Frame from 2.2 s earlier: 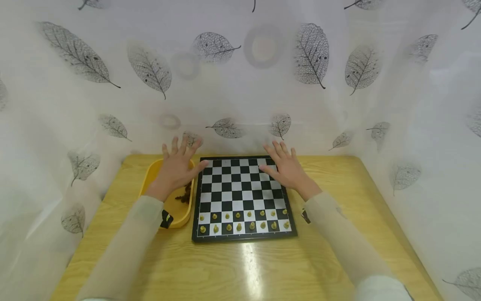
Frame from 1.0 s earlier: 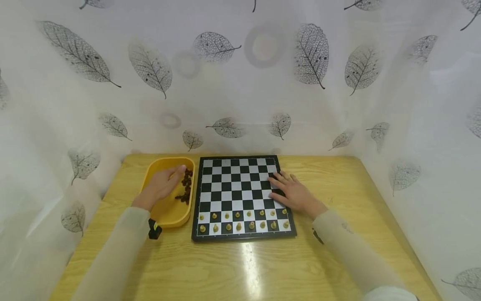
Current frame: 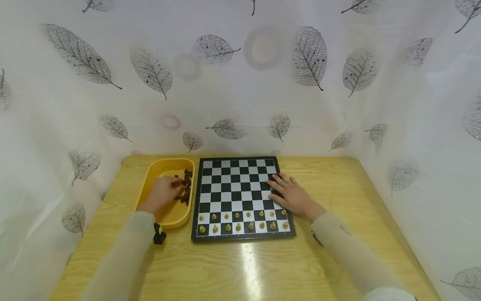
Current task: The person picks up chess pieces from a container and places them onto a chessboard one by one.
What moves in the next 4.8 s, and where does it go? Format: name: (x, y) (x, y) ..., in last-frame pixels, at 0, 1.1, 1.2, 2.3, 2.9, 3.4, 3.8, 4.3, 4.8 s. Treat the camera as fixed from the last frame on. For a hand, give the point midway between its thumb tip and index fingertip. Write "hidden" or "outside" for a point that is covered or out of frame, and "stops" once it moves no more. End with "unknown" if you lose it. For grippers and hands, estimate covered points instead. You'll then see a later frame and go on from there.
dark brown chess pawn: (181, 183) (177, 179) (176, 177) (211, 159) (242, 159) (262, 162) (268, 165) stops
left hand: (182, 184) (181, 178) (180, 176) (217, 157) (247, 161) (264, 164) (271, 165) stops

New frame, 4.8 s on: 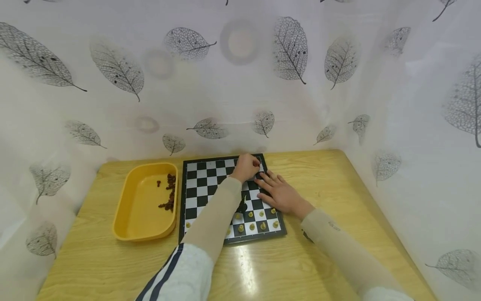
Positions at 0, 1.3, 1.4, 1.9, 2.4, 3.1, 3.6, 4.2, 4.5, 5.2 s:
left hand: (260, 165) (228, 151) (223, 151) (191, 159) (169, 168) (165, 181) (170, 182) stops

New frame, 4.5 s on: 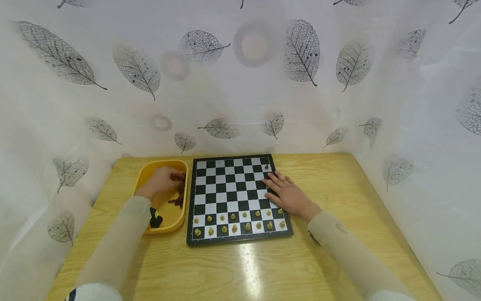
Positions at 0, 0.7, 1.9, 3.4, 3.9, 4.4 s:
taller dark brown chess piece: (182, 178) (181, 178) (181, 177) (176, 167) (191, 156) (217, 153)
left hand: (182, 181) (182, 181) (181, 182) (180, 168) (196, 158) (221, 156)

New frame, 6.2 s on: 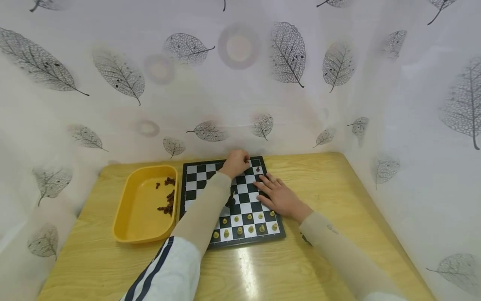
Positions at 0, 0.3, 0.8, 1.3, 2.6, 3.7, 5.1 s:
left hand: (248, 162) (249, 162) (249, 162) (249, 162) (206, 149) (163, 172) (164, 183)

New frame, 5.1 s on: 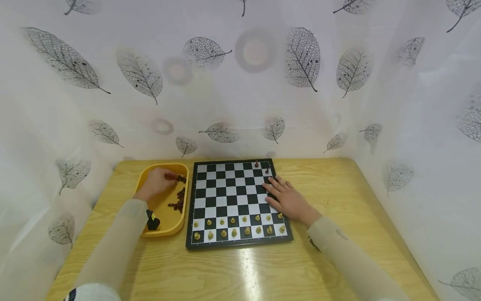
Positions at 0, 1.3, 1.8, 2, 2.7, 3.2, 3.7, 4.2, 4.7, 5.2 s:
dark brown chess pawn: (177, 178) (173, 169) (187, 159) (200, 158) (228, 161) (244, 167) (252, 170) (255, 170) stops
left hand: (176, 180) (176, 170) (191, 160) (204, 159) (232, 164) (247, 170) (255, 171) (258, 171) stops

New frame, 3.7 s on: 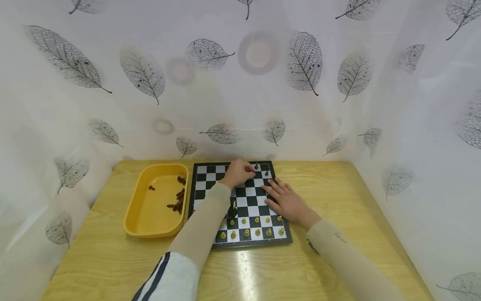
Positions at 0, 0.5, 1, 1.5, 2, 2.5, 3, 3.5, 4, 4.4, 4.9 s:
left hand: (255, 172) (258, 173) (258, 173) (259, 173) (256, 173) (244, 160) (211, 160) (184, 170) (174, 183) (172, 184) (180, 190)

